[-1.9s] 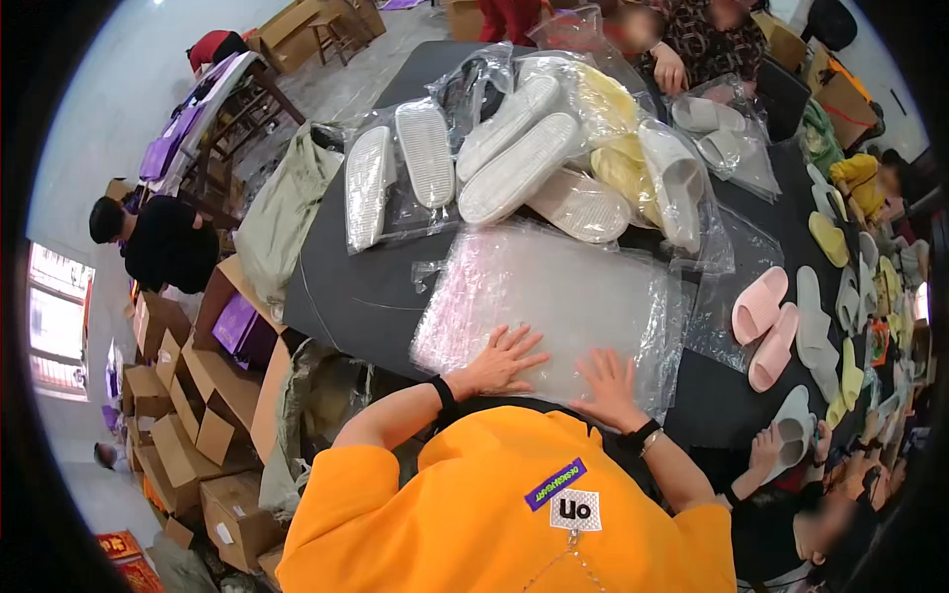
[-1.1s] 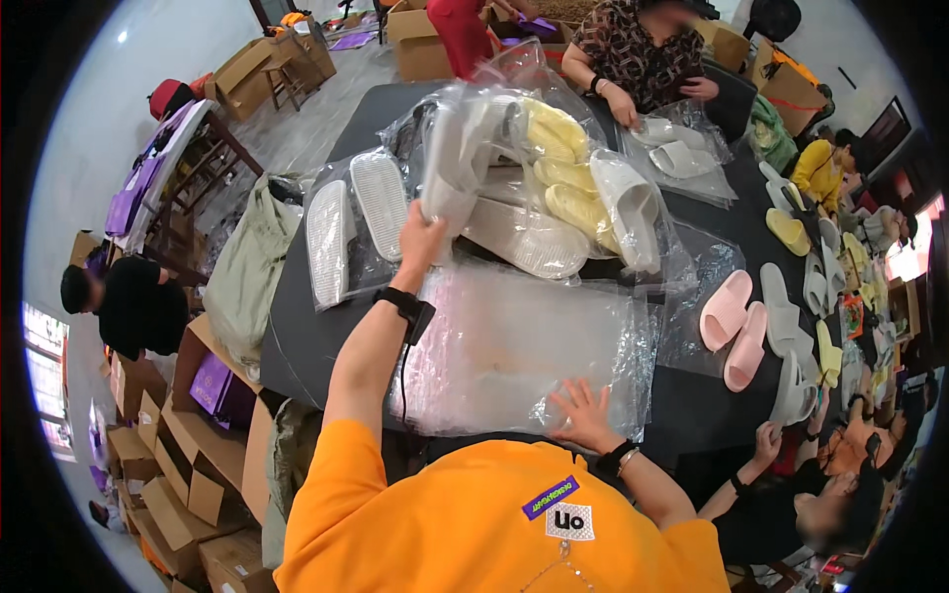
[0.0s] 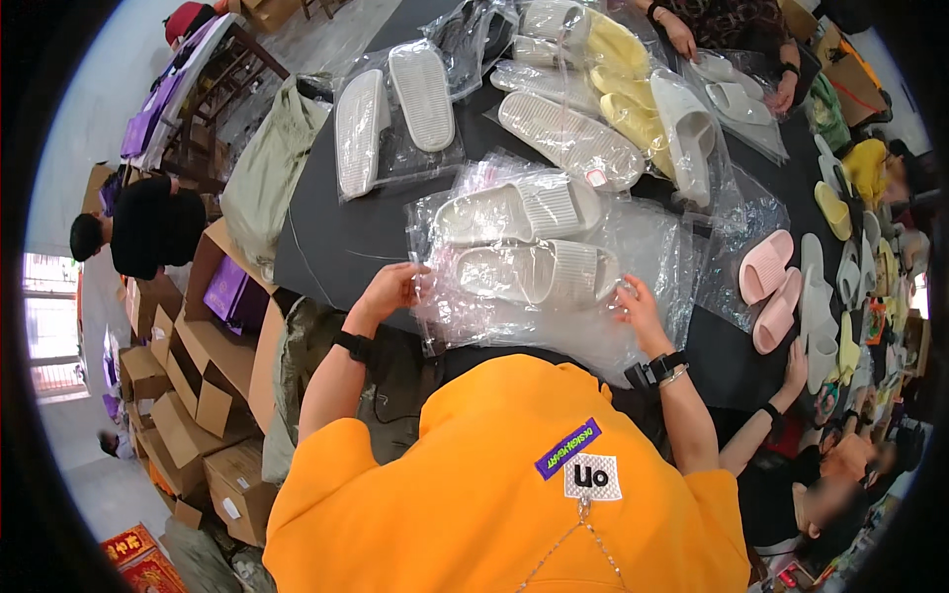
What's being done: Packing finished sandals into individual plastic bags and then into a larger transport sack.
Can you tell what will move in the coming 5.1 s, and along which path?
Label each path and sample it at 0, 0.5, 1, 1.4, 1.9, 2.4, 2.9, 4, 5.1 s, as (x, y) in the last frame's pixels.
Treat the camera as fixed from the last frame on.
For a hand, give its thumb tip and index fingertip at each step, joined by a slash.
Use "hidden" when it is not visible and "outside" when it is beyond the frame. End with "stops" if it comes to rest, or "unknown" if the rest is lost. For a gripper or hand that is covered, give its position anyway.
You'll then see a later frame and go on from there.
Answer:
pair of white ribbed sandals: (526, 242) (526, 244) (533, 244) (543, 243) (526, 246) (496, 267) (477, 272) (558, 231) (544, 246)
clear plastic bag: (519, 255) (515, 257) (521, 252) (534, 257) (531, 264) (534, 276) (555, 284) (565, 281) (561, 270)
left hand: (418, 267)/(429, 270) (407, 258)/(404, 247) (483, 253)/(489, 220) (540, 256)/(542, 236) (516, 261)/(525, 240) (487, 279)/(503, 260) (457, 281)/(467, 261) (555, 234)/(555, 220) (517, 256)/(530, 234)
right hand: (619, 289)/(622, 275) (629, 288)/(624, 285) (630, 280)/(623, 283) (638, 287)/(632, 290) (624, 303)/(622, 312) (636, 340)/(631, 342) (651, 324)/(640, 334) (621, 346)/(627, 324) (619, 333)/(640, 298)

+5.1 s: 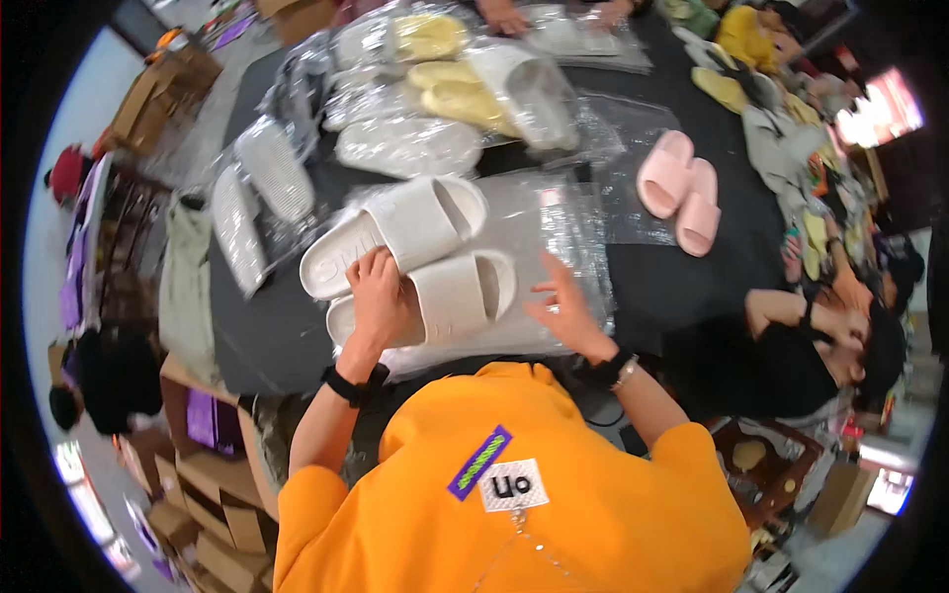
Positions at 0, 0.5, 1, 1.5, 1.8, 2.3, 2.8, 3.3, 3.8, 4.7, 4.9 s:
pair of white ribbed sandals: (411, 264) (637, 210) (733, 224) stops
pair of white ribbed sandals: (258, 199) (258, 199) (258, 199) (258, 199) (252, 204) (219, 232) (371, 192) (445, 264) (453, 257) (416, 289) (398, 299)
clear plastic bag: (264, 206) (264, 206) (264, 206) (264, 206) (257, 210) (215, 238) (383, 215) (449, 283) (456, 280) (446, 283) (448, 287)
left hand: (398, 282)/(399, 257) (461, 284)/(461, 249) (455, 313)/(458, 287) (435, 320)/(421, 291) (260, 275)/(277, 275) (167, 210)/(176, 207) (440, 367)/(447, 360) (372, 364)/(388, 354) (413, 322)/(424, 305) (413, 300)/(420, 282) (399, 307)/(404, 287)
right hand: (528, 309)/(535, 266) (662, 257)/(669, 242) (570, 265)/(573, 228) (525, 344)/(513, 303) (533, 345)/(518, 302) unknown

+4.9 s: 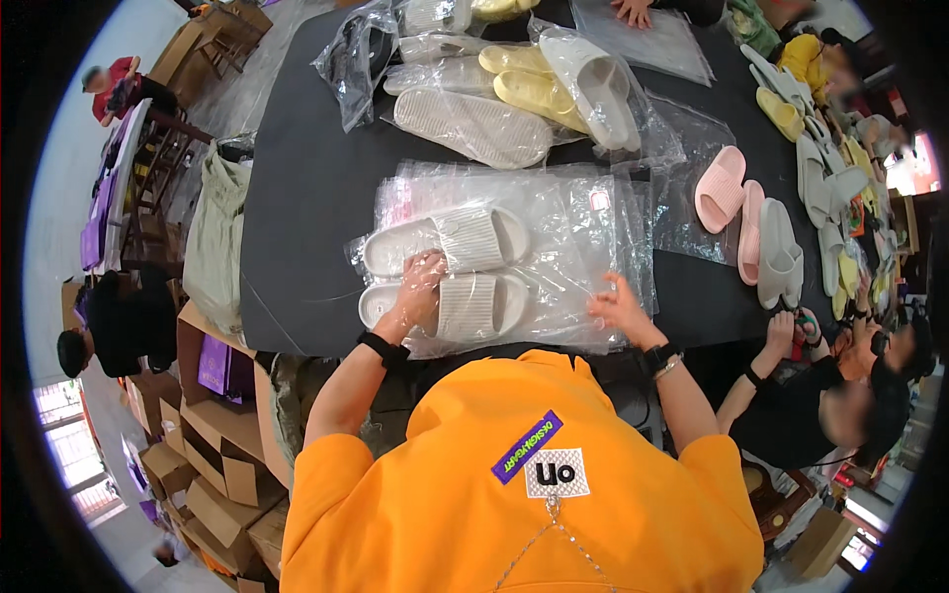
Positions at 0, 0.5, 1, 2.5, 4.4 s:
pair of white ribbed sandals: (446, 274) (392, 291) (445, 216) (413, 240) (714, 189)
left hand: (443, 282)/(451, 263) (387, 296)/(382, 286) (438, 234)/(426, 211) (400, 259)/(406, 244) (510, 258)/(498, 227)
right hand: (596, 298)/(595, 287) (608, 274)/(601, 267) (600, 299)/(599, 286) (581, 307)/(594, 260) (614, 79)/(604, 79)

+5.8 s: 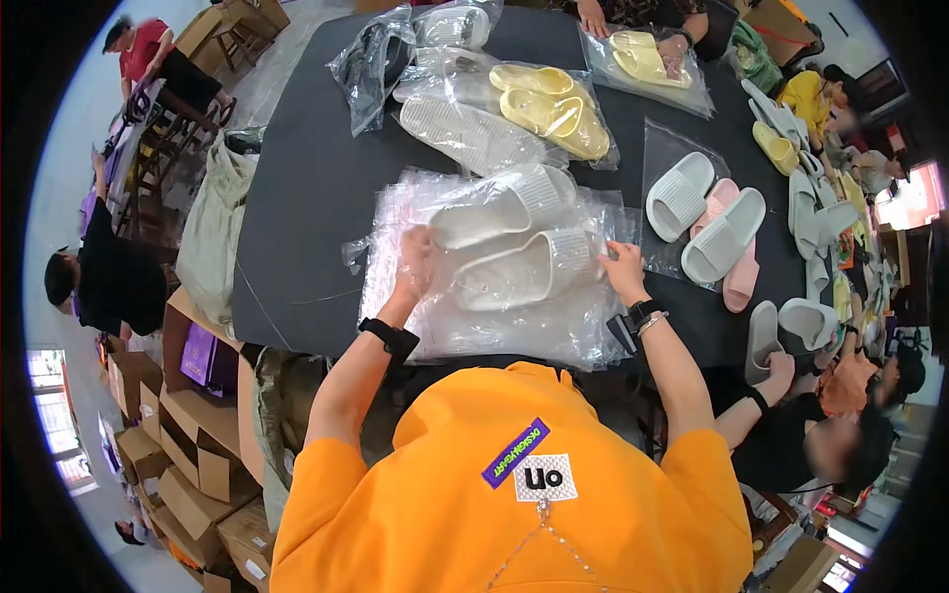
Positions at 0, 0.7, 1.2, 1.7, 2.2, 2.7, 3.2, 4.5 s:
pair of pale grey-white sandals: (512, 237) (517, 252) (488, 277) (352, 295) (509, 269) (470, 241) (359, 273) (456, 262)
clear plastic bag: (507, 259) (512, 262) (510, 277) (500, 274) (508, 277) (498, 277) (493, 275) (495, 269)
left hand: (445, 248)/(439, 231) (516, 259)/(524, 236) (476, 287)/(486, 267) (337, 299)/(333, 284) (490, 273)/(496, 252) (476, 248)/(483, 233) (346, 274)/(340, 267) (466, 277)/(456, 261)
right hand: (604, 259)/(614, 245) (595, 276)/(596, 268) (598, 304)/(601, 310) (597, 307)/(601, 308) (585, 320)/(586, 302) (580, 333)/(576, 317) (584, 334)/(582, 322) (575, 322)/(594, 279)

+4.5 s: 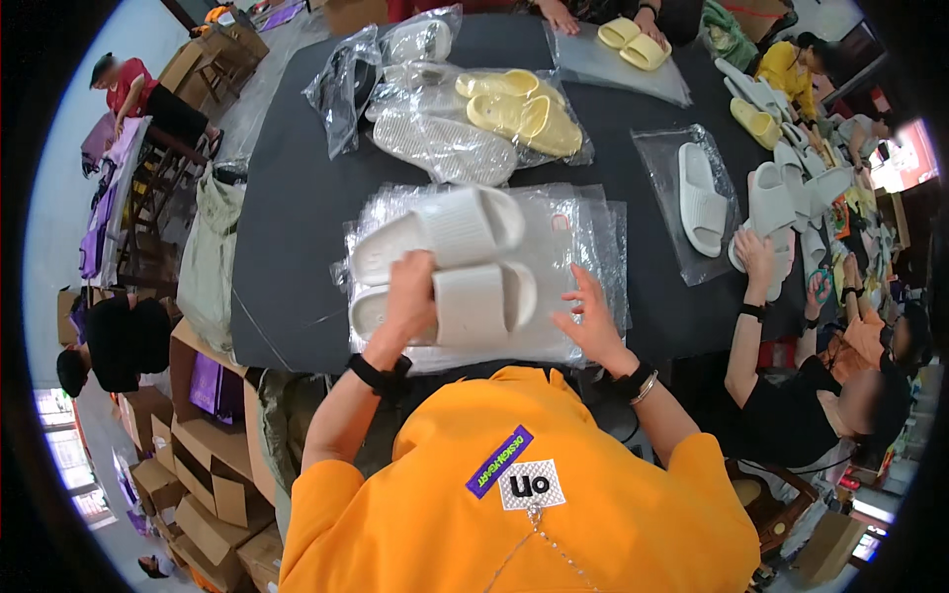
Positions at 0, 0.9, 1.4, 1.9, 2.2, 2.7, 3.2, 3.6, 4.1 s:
pair of pale grey-white sandals: (442, 271) (705, 191) stops
pair of yellow sandals: (517, 111) (517, 111) (517, 111) (514, 117) (507, 241) (507, 279) (514, 278) (497, 286) (461, 297)
clear plastic bag: (512, 111) (512, 111) (512, 111) (504, 119) (491, 261) (490, 288) (500, 288) (500, 283) (482, 289)
left hand: (445, 285)/(433, 271) (453, 295)/(455, 287) (460, 298)/(460, 292) (414, 284)/(415, 276) (408, 295)/(414, 289) (419, 331)/(423, 323) (496, 298)/(498, 266) (495, 291)/(498, 276) (456, 309)/(463, 289)
right hand: (560, 320)/(575, 273) (687, 237)/(715, 234) (507, 179)/(509, 166) (506, 169)/(498, 139) (499, 364)/(478, 339) (562, 301)/(555, 288) (594, 303)/(598, 290) (594, 301)/(593, 298) (565, 273)/(564, 280)

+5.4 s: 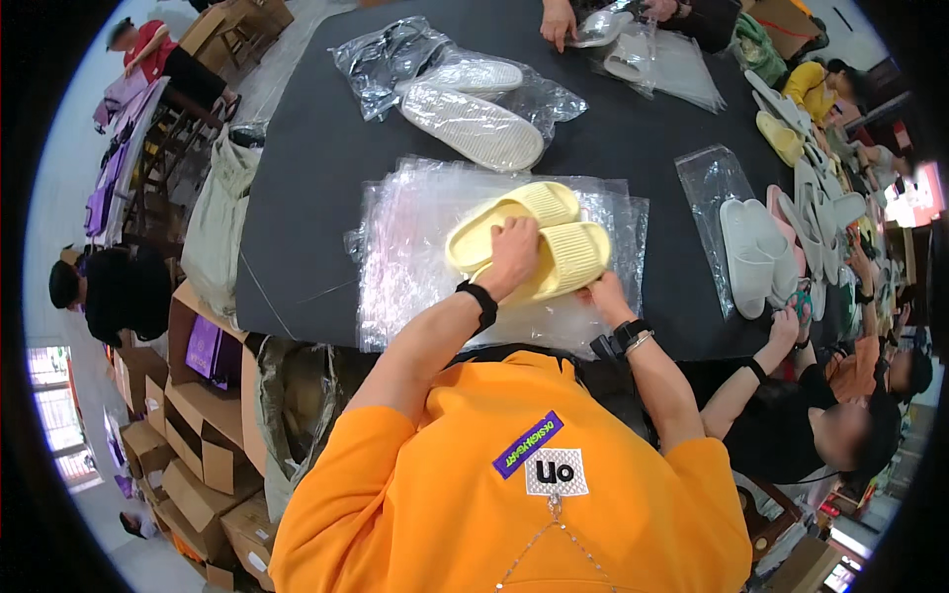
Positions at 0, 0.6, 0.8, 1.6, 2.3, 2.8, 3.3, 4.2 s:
pair of yellow sandals: (529, 243) (408, 190) (513, 245) (369, 251) (494, 258) (473, 262) (475, 262) (449, 226)
empty clear plastic bag: (716, 215) (716, 215) (716, 215) (716, 215) (716, 215) (716, 215) (707, 269) (656, 265)
left hand: (533, 239)/(533, 228) (395, 202)/(394, 193) (509, 252)/(511, 238) (358, 259)/(355, 253) (485, 262)/(488, 253) (464, 267)/(464, 259) (467, 267)/(467, 258) (424, 234)/(421, 218)
right hand: (580, 274)/(580, 272) (597, 253)/(594, 251) (600, 269)/(601, 263) (586, 316)/(586, 307) (621, 311)/(616, 300) (626, 288)/(605, 292) (665, 281)/(646, 285) (556, 304)/(561, 294)

